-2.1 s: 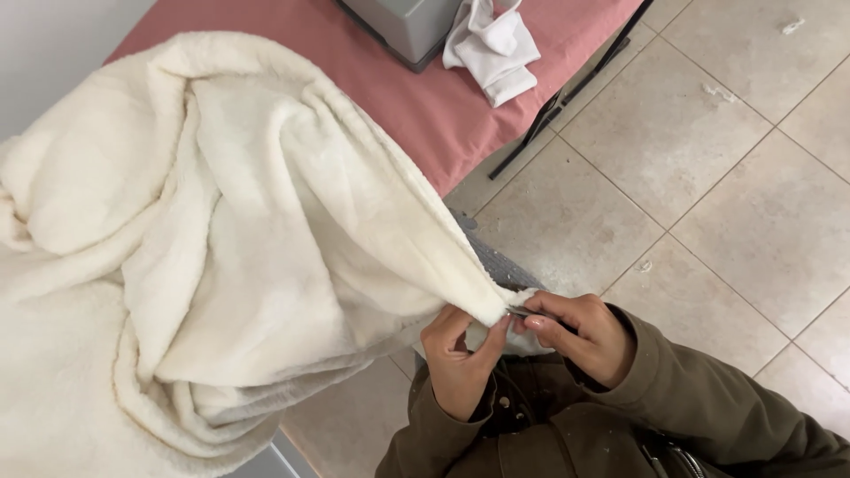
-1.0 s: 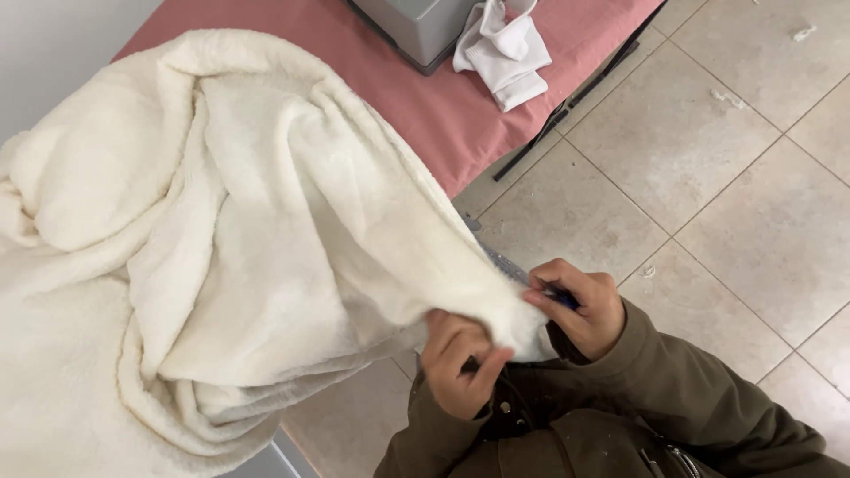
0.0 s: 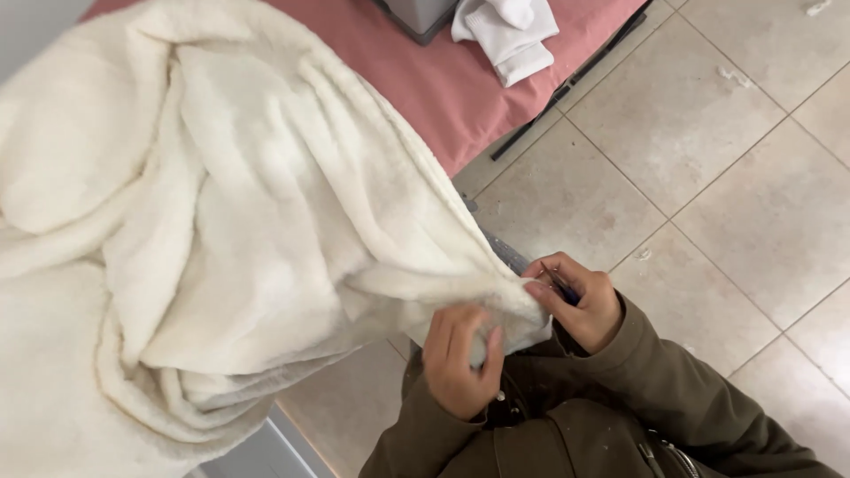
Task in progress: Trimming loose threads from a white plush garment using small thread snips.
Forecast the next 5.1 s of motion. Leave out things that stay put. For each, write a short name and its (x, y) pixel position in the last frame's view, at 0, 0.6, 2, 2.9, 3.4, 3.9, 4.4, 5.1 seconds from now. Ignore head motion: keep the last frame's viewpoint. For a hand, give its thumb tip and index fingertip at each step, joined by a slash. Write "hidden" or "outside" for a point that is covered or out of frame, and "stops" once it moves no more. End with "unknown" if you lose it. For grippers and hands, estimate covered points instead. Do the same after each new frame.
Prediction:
small blue thread snips: (559, 284) (537, 293) (529, 318) (528, 290) (540, 285) (536, 291) (533, 305) (528, 292)
left hand: (489, 329)/(484, 316) (493, 303)/(486, 298) (493, 307)/(489, 297) (492, 308)/(489, 302) (479, 299)/(464, 285) (483, 298)/(477, 292) (493, 301)/(486, 280) (480, 283)/(472, 263)
right hand: (530, 292)/(528, 282) (509, 295)/(515, 286) (518, 327)/(507, 317) (505, 298)/(508, 281) (515, 292)/(512, 284) (517, 288)/(515, 272) (516, 304)/(521, 281) (515, 294)/(514, 268)

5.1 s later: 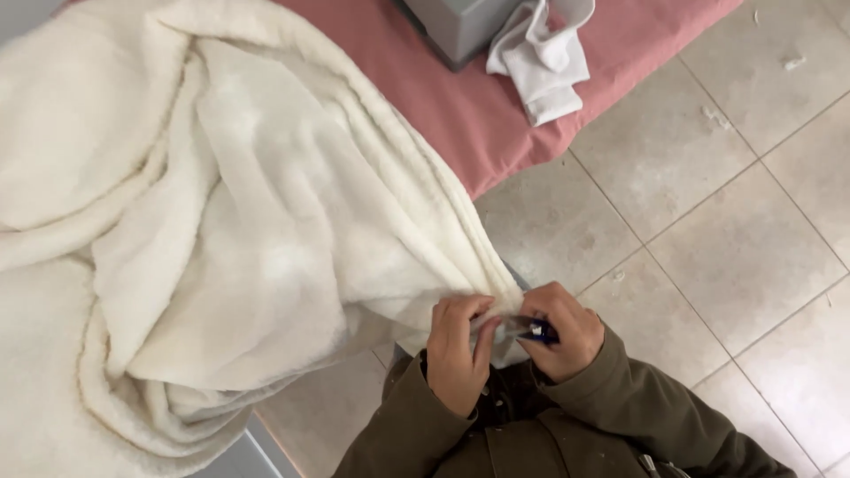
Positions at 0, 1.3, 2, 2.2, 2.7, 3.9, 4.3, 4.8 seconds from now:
white plush garment: (219, 236) (218, 249) (218, 260) (219, 266) (228, 268) (232, 260) (230, 258) (227, 254)
small blue thread snips: (534, 331) (541, 331) (536, 320) (544, 371) (529, 361) (548, 339) (544, 333) (553, 325)
left hand: (490, 319)/(486, 300) (500, 342)/(480, 318) (496, 351)/(493, 344) (495, 346)/(490, 339) (500, 347)/(498, 341) (512, 349)/(508, 342) stops
right hand: (520, 330)/(523, 306) (516, 331)/(514, 319) (526, 329)/(514, 329) (543, 377)/(523, 364) (519, 369)/(509, 351) (518, 352)/(527, 327) (519, 345)/(523, 329) (528, 330)/(526, 319)

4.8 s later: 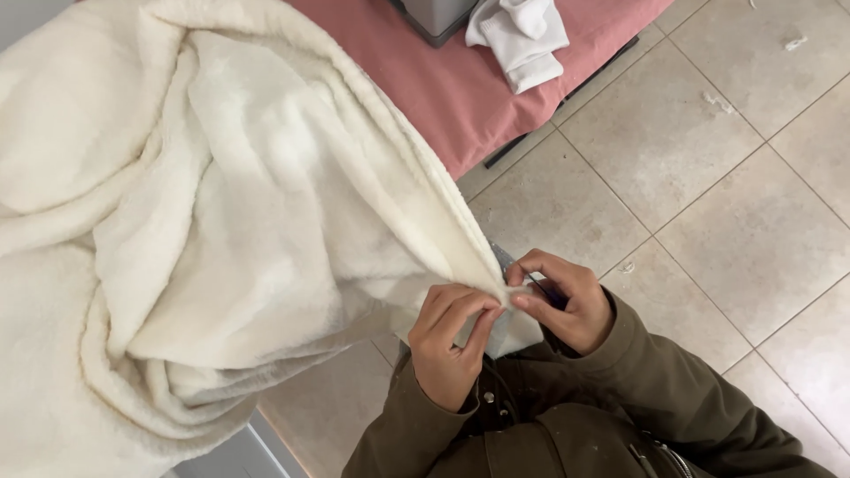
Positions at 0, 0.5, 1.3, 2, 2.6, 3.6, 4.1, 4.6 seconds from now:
small blue thread snips: (543, 289) (542, 288) (527, 318) (556, 312) (549, 282) (528, 320) (529, 312) (558, 307)
right hand: (518, 296)/(516, 286) (517, 294)/(515, 285) (523, 331)/(518, 315) (527, 326)/(535, 302) (527, 288)/(526, 286) (519, 330)/(517, 315) (521, 321)/(516, 324) (527, 323)/(534, 295)

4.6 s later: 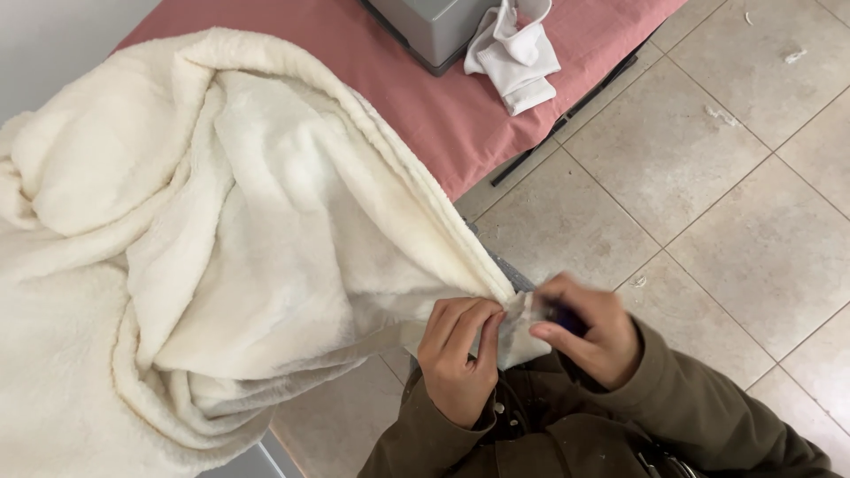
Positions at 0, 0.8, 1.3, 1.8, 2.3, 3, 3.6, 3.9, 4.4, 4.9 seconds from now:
small blue thread snips: (558, 313) (542, 288) (559, 305) (528, 317) (553, 310) (541, 275) (560, 293) (529, 316) (525, 314) (523, 308)
left hand: (498, 313)/(494, 305) (493, 307)/(480, 293) (492, 301)/(485, 295) (495, 304)/(489, 294) (496, 306)/(492, 297) (487, 305)/(482, 297) (493, 299)/(484, 293) (494, 299)/(486, 290) (491, 303)/(488, 291) (496, 306)/(495, 293)
right hand: (527, 330)/(534, 303) (518, 298)/(520, 294) (544, 320)/(532, 296) (519, 330)/(511, 314) (531, 320)/(529, 312) (520, 285)/(521, 286) (538, 306)/(534, 282) (518, 331)/(514, 309) (519, 327)/(512, 316) (524, 313)/(517, 330)

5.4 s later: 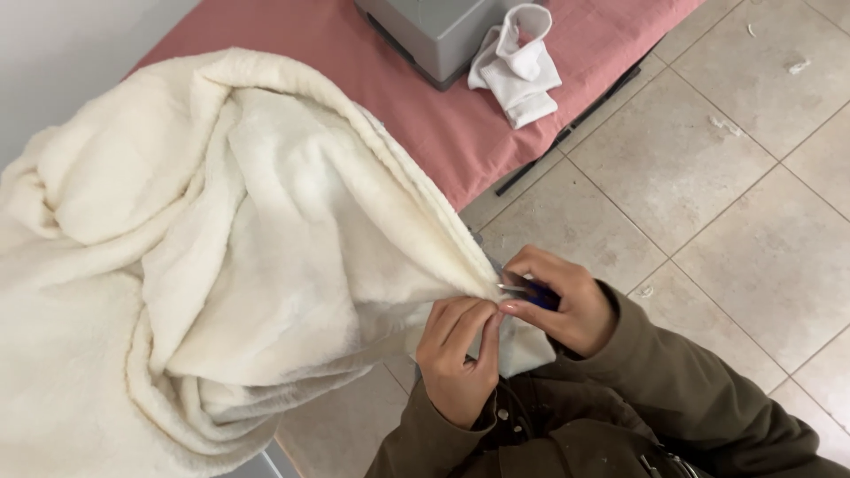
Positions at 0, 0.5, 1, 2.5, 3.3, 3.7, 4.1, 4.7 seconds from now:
small blue thread snips: (529, 292) (539, 291) (541, 283) (521, 308) (527, 282) (535, 287) (540, 287) (521, 312)
left hand: (495, 311)/(491, 302) (487, 307)/(479, 295) (484, 299)/(480, 296) (489, 300)/(481, 291) (491, 305)/(485, 297) (480, 296)/(472, 289) (484, 294)/(482, 302) (485, 294)/(478, 285)
right hand: (503, 309)/(509, 283) (509, 294)/(513, 288) (521, 293)/(517, 282) (516, 314)/(521, 329) (504, 296)/(506, 282) (507, 290)/(507, 285) (514, 287)/(514, 282) (512, 323)/(512, 307)

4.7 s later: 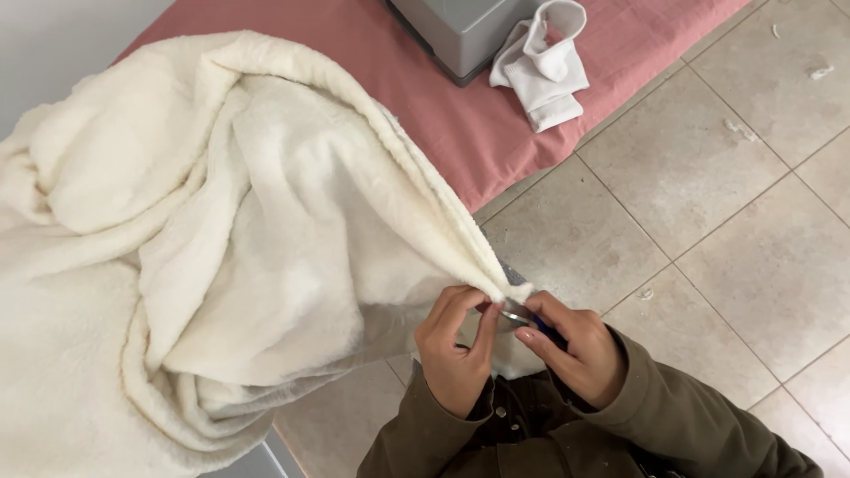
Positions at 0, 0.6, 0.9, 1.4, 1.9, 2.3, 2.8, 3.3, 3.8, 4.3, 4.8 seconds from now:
small blue thread snips: (531, 321) (525, 312) (558, 302) (552, 288) (548, 296) (530, 330) (522, 311) (528, 321) (524, 311) (546, 282) (549, 285)
left hand: (496, 304)/(490, 295) (499, 308)/(497, 297) (499, 311)/(493, 302) (494, 310)/(495, 304) (490, 302)/(492, 309) (494, 304)/(491, 302) (495, 309)/(492, 304) (493, 306)/(490, 303) (495, 310)/(493, 304) (491, 309)/(491, 302) (471, 288)/(450, 267)
right hand: (522, 333)/(522, 316) (532, 312)/(518, 329) (528, 320)/(535, 294) (525, 286)/(523, 282) (520, 295)/(520, 289) (521, 338)/(518, 318) (524, 314)/(517, 329) (526, 327)/(519, 333) (530, 316)/(526, 334) (518, 281)/(518, 277) (521, 290)/(523, 281)

